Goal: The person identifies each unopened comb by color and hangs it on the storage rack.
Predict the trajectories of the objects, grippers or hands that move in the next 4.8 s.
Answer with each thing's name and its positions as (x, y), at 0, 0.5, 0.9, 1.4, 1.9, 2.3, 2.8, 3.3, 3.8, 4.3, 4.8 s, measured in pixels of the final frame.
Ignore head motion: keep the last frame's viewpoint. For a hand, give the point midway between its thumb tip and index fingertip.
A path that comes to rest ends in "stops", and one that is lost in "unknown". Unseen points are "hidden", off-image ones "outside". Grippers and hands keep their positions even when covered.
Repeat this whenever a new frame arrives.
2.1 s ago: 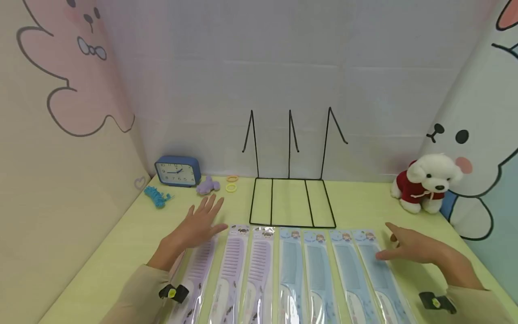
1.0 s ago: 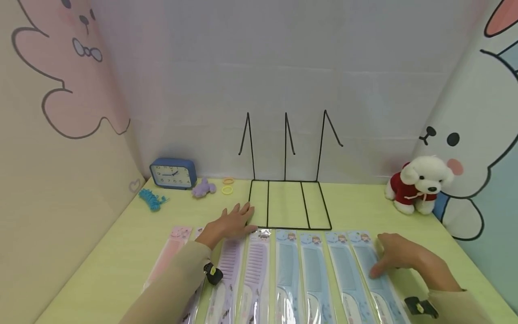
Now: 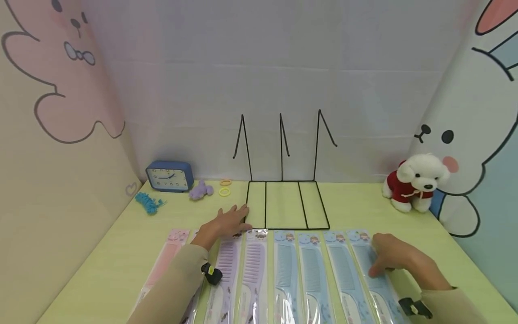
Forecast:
packaged blue comb: (376, 280) (378, 280) (381, 279) (390, 272) (363, 216) (341, 200) (338, 200) (335, 193) (325, 174) (321, 160) (316, 153)
right hand: (371, 266) (373, 260) (375, 262) (381, 256) (368, 205) (348, 188) (342, 188) (340, 183) (329, 167) (325, 153) (325, 157)

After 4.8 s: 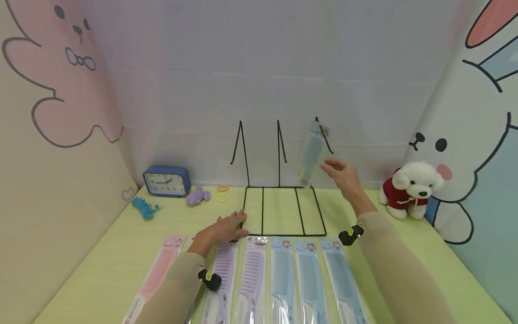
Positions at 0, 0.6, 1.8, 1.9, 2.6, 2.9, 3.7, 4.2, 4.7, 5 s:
packaged blue comb: (343, 287) (343, 287) (346, 285) (347, 283) (348, 240) (343, 221) (336, 207) (327, 191) (322, 179) (317, 171)
right hand: (322, 163) (331, 205) (345, 279) (346, 277) (349, 228) (346, 214) (341, 199) (333, 191) (326, 178) (323, 171)

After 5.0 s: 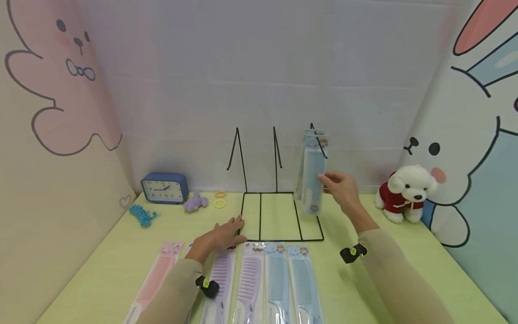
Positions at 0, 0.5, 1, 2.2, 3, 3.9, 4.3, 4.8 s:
packaged blue comb: (313, 176) (310, 170) (307, 165) stops
packaged blue comb: (304, 293) (304, 293) (304, 293) (304, 293) (308, 294) (320, 292) (327, 287) (336, 275)
right hand: (319, 175) (316, 172) (316, 178) (314, 273) (315, 301) (328, 294) (330, 293) (335, 272)

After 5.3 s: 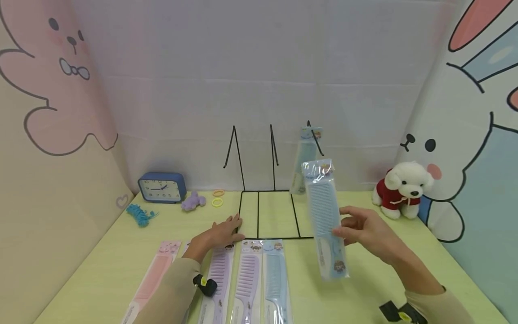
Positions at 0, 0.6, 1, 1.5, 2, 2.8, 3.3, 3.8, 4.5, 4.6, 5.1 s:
packaged blue comb: (325, 220) (326, 209) (325, 207) (320, 197) (315, 180) (311, 170) (305, 164) stops
right hand: (331, 224) (331, 212) (330, 210) (325, 203) (320, 188) (314, 181) (317, 185) (309, 195) (287, 244) (282, 252) (284, 267)

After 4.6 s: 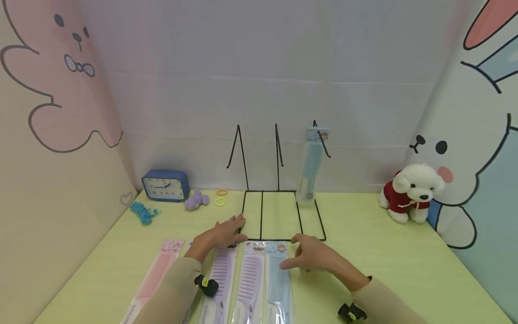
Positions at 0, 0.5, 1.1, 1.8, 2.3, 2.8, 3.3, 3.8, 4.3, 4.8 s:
packaged blue comb: (278, 292) (286, 292) (301, 292) (309, 287) (309, 276) (312, 245) (329, 213) (332, 211) (328, 206) (320, 191)
right hand: (285, 254) (287, 270) (298, 270) (303, 277) (298, 259) (310, 231) (332, 206) (336, 204) (331, 201) (323, 189)

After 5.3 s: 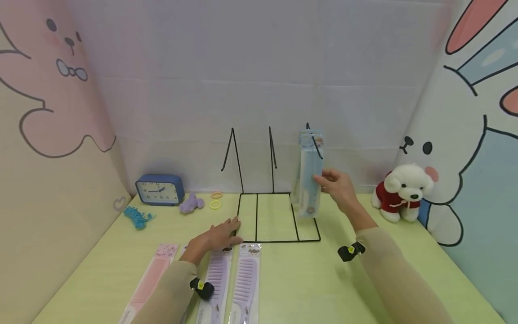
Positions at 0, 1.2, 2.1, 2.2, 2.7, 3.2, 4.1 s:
packaged purple wide-tooth comb: (245, 294) (245, 294) (245, 294) (245, 294) (244, 293) (265, 292) (275, 291)
right hand: (314, 175) (314, 191) (266, 244) (260, 253) (253, 282) (268, 284) (274, 280)

